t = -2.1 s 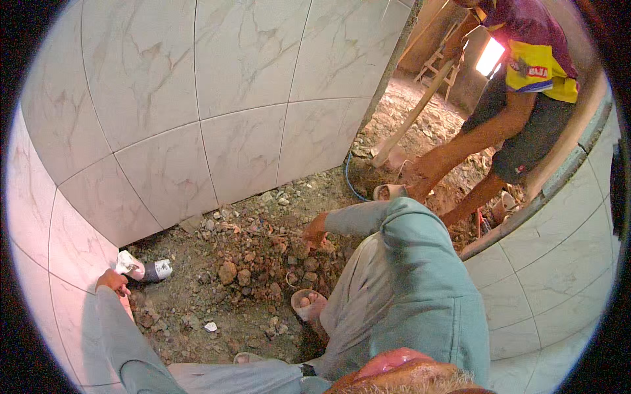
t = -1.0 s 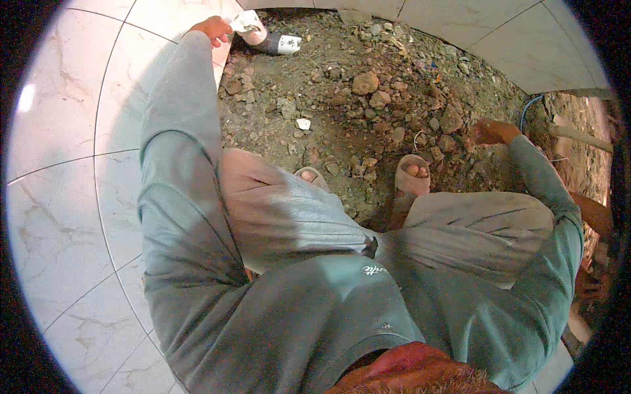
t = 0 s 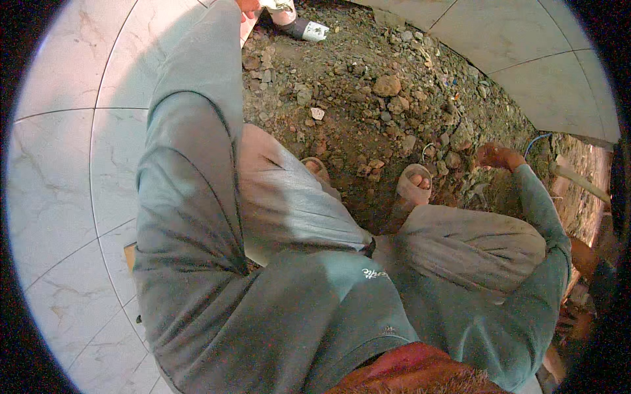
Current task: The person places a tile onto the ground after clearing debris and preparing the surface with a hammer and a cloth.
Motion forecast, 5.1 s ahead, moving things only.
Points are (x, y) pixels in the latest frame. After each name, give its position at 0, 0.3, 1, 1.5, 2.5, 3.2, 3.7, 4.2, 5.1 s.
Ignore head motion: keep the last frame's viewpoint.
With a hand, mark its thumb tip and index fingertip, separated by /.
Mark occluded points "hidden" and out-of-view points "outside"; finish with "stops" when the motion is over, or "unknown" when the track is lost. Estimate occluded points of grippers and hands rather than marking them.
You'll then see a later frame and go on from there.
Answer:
claw hammer: hidden hidden hidden hidden hidden hidden hidden (415, 63) (320, 58)
white PVC pipe with cloth plug: (281, 10) (281, 10) (281, 10) (281, 10) (281, 10) (281, 10) (298, 14) (290, 9) outside
left hand: (259, 7)/(256, 9) (225, 29)/(234, 21) outside/(249, 4) (231, 14)/(228, 14) outside (240, 10)/outside (289, 10)/outside (295, 10)/outside (292, 12)/outside
right hand: (488, 160)/(493, 157) (486, 152)/(491, 149) (485, 166)/(488, 166) (468, 157)/(473, 153) (510, 180)/(505, 180) (479, 214)/(479, 210) (505, 203)/(506, 198) (419, 75)/(421, 72) (320, 50)/(315, 55)

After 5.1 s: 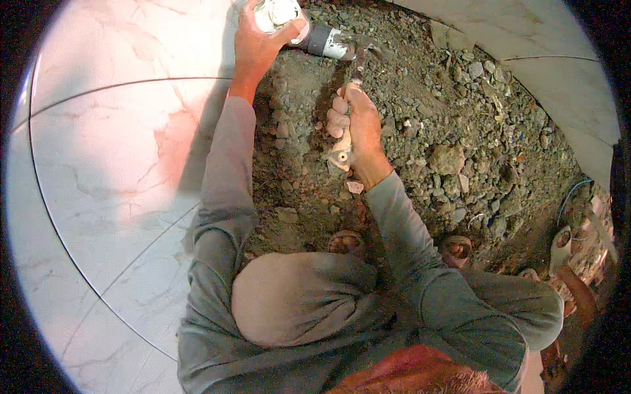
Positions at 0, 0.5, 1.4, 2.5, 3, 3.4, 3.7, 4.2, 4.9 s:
claw hammer: (351, 98) (331, 90) (334, 88) (327, 90) (332, 89) (337, 94) (341, 92) (318, 98) (317, 84)
white PVC pipe with cloth plug: (279, 16) (290, 10) (304, 13) (294, 21) (284, 21) (275, 27) (276, 23) (275, 26) (270, 21)
left hand: (302, 22)/outside (299, 20)/(261, 1) (291, 21)/(251, 4) (291, 32)/(260, 23) (302, 28)/(273, 16) (289, 46)/(271, 42) (291, 25)/(266, 18) (288, 30)/(259, 22) (292, 34)/(259, 20)
right hand: (351, 85)/(344, 93) (332, 78)/(327, 86) (326, 81)/(322, 92) (323, 82)/(320, 92) (328, 79)/(323, 89) (328, 84)/(324, 95) (336, 80)/(333, 91) (324, 73)/(320, 84) (319, 72)/(317, 83)

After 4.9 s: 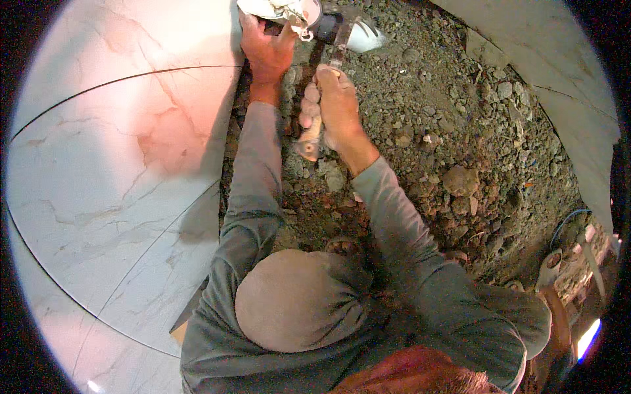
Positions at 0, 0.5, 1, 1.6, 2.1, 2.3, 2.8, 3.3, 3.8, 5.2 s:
claw hammer: (327, 81) (497, 131) stops
white PVC pipe with cloth plug: (282, 9) (289, 12) (299, 6) (292, 11) (300, 9) (301, 8) (298, 10) (298, 15) (307, 19) (299, 21)
left hand: (303, 20)/(265, 1) (301, 4)/outside (293, 8)/outside outside outside outside outside outside outside (303, 2)/outside
right hand: (331, 67)/(328, 80) (478, 145)/(483, 146) (491, 143)/(504, 142) stops

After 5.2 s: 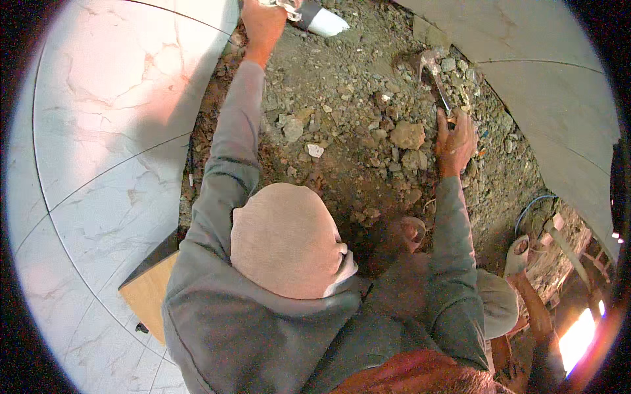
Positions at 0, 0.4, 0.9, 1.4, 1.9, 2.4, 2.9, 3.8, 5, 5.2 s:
claw hammer: (447, 106) (442, 100) (322, 68) (308, 61) (296, 52) (315, 60) (465, 110) (475, 125) hidden hidden
white PVC pipe with cloth plug: (284, 5) outside outside outside outside outside (284, 2) (289, 7) (286, 5) outside
left hand: outside outside outside outside outside outside outside outside (298, 4)/outside (309, 4)/outside
right hand: (442, 113)/(455, 113) (438, 110)/(448, 112) (323, 56)/(318, 65) (320, 44)/(314, 50) (307, 38)/(305, 46) (325, 46)/(322, 57) (465, 125)/(477, 124) (471, 130)/(481, 134) outside outside

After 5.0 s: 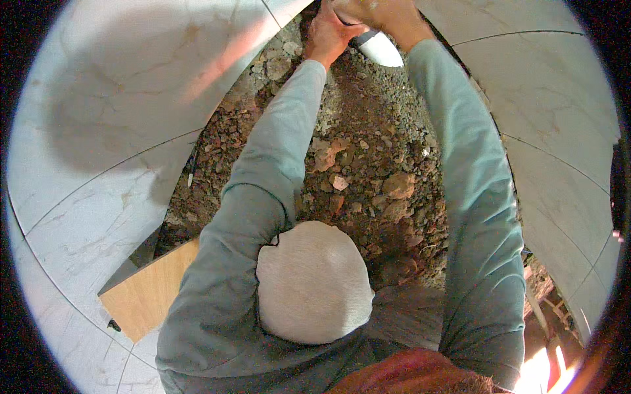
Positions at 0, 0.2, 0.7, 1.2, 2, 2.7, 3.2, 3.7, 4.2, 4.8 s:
white PVC pipe with cloth plug: (349, 14) (359, 8) (362, 16) (358, 16) (352, 16) outside outside outside outside outside
left hand: (358, 17)/(349, 6) (372, 23)/outside (380, 18)/outside (379, 21)/outside (362, 20)/outside (317, 16)/(318, 9) (314, 13)/(317, 7) (315, 11)/(315, 7) (308, 10)/(318, 9) (345, 26)/(340, 16)

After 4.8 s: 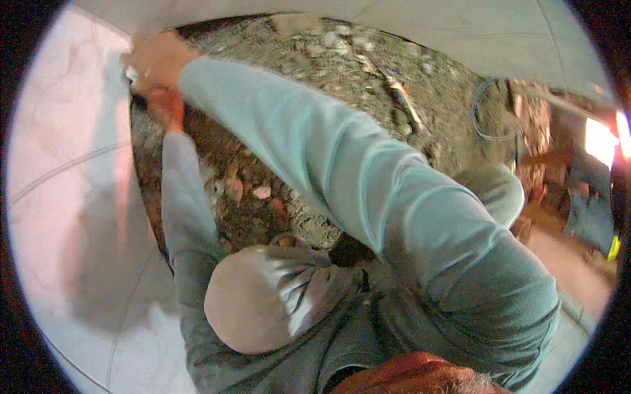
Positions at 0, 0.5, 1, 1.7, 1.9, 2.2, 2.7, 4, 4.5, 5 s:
claw hammer: (393, 84) hidden hidden hidden hidden hidden hidden (260, 89) (240, 84) hidden
white PVC pipe with cloth plug: (134, 75) hidden hidden (162, 61) (165, 56) (165, 61) (162, 62) (173, 40) (171, 52) (170, 59)
left hand: (180, 75)/(171, 72) (188, 49)/(150, 51) (171, 60)/(155, 53) (195, 61)/(161, 59) (201, 56)/(163, 55) (182, 58)/(170, 56) (196, 56)/(161, 57) (191, 55)/(160, 54) (195, 55)/(165, 53) (192, 57)/(153, 64)
right hand: (138, 82)/(134, 60) (146, 54)/(143, 28) (146, 60)/(140, 38) (144, 66)/(142, 43) (144, 65)/(135, 37) (148, 65)/(143, 42) (145, 66)/(137, 44) (243, 57)/(244, 69) (211, 59)/(215, 65) (288, 54)/(281, 27)

